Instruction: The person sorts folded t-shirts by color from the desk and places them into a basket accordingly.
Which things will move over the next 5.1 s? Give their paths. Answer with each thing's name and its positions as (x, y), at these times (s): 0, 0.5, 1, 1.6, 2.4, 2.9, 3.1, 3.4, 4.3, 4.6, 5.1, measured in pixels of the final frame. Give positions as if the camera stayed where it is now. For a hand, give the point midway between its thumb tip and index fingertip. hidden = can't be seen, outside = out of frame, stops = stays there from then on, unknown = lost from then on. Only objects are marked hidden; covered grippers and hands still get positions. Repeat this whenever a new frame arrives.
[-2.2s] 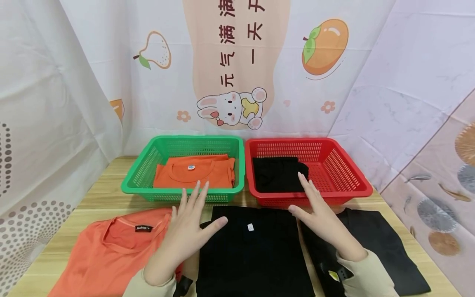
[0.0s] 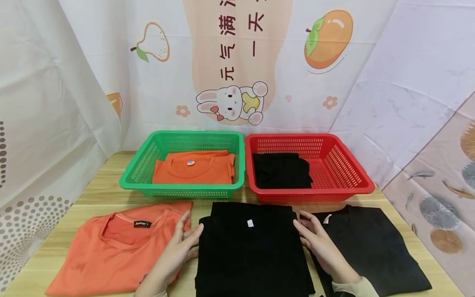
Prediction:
folded black t-shirt with square white label: (252, 249) (253, 249) (252, 251) (251, 250) (250, 252) (252, 249) (253, 247) (257, 243) (267, 219) (274, 206) (281, 190)
left hand: (192, 219) (204, 225) (207, 230) (215, 237) (216, 245) (216, 240) (217, 240) (220, 236) (230, 208) (232, 197) (234, 173)
right hand: (298, 218) (297, 219) (288, 227) (281, 237) (282, 244) (288, 242) (291, 241) (296, 235) (311, 202) (318, 186) (326, 168)

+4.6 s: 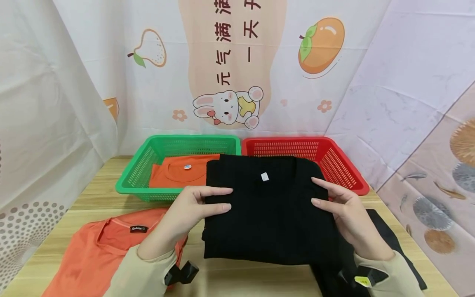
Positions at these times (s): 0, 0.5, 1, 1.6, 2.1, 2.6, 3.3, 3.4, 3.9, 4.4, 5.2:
folded black t-shirt with square white label: (269, 209) (276, 193) (279, 186) (287, 177) (291, 170) (292, 167) stops
left hand: (228, 200) (230, 176) (234, 172) (241, 168) (249, 164) (253, 163) (255, 157) (256, 156) (258, 158) stops
right hand: (313, 188) (320, 171) (323, 164) (329, 159) (329, 154) (327, 151) (327, 148) (327, 148) (324, 151) stops

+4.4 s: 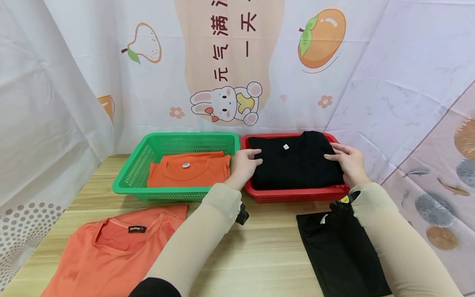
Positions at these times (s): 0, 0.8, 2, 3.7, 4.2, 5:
folded black t-shirt with square white label: (295, 163) (293, 164) (287, 168) stops
folded charcoal-black t-shirt with white tag: (351, 251) (351, 251) (351, 251) (351, 251) (339, 246) (328, 246)
left hand: (261, 154) (260, 156) (276, 186) (311, 251) (307, 247) (298, 240)
right hand: (327, 149) (325, 151) (330, 163) (382, 222) (364, 229) (354, 231)

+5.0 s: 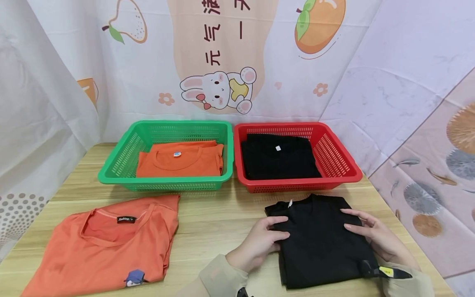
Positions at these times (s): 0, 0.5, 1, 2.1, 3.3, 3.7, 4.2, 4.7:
folded charcoal-black t-shirt with white tag: (323, 240) (322, 240) (321, 240) (322, 234) (326, 220) (325, 209) (317, 194) (310, 176)
left hand: (290, 229) (287, 230) (291, 238) (289, 228) (293, 209) (289, 199) (281, 182) (273, 166)
right hand: (345, 220) (348, 228) (347, 229) (354, 224) (366, 215) (364, 206) (355, 188) (348, 169)

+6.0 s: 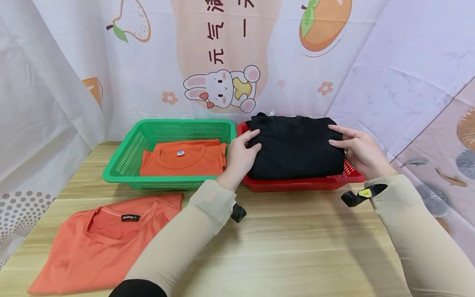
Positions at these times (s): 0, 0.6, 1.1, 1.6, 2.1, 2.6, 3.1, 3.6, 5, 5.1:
folded charcoal-black t-shirt with white tag: (295, 148) (293, 150) (290, 152) (289, 157) stops
left hand: (259, 135) (260, 137) (260, 141) (257, 141) (256, 140) (247, 149) (241, 168) (241, 185) (191, 197) (183, 198)
right hand: (328, 130) (323, 129) (320, 134) (327, 138) (328, 135) (322, 137) (308, 153) (282, 171) (243, 205) (241, 206)

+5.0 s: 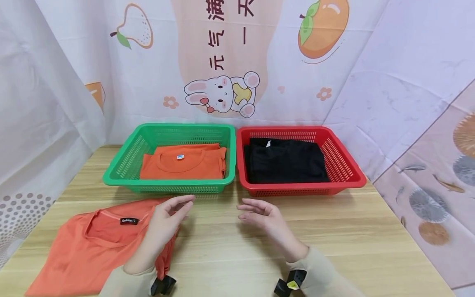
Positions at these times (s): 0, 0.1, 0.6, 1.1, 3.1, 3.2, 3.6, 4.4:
folded coral t-shirt with blue print: (112, 247) (112, 247) (112, 247) (112, 247) (120, 248) (124, 248) (128, 248) (142, 247)
left hand: (190, 201) (182, 201) (150, 208) (124, 215) unknown
right hand: (242, 209) (239, 210) (226, 213) (214, 215) (184, 229) (184, 230) (184, 229) (190, 223)

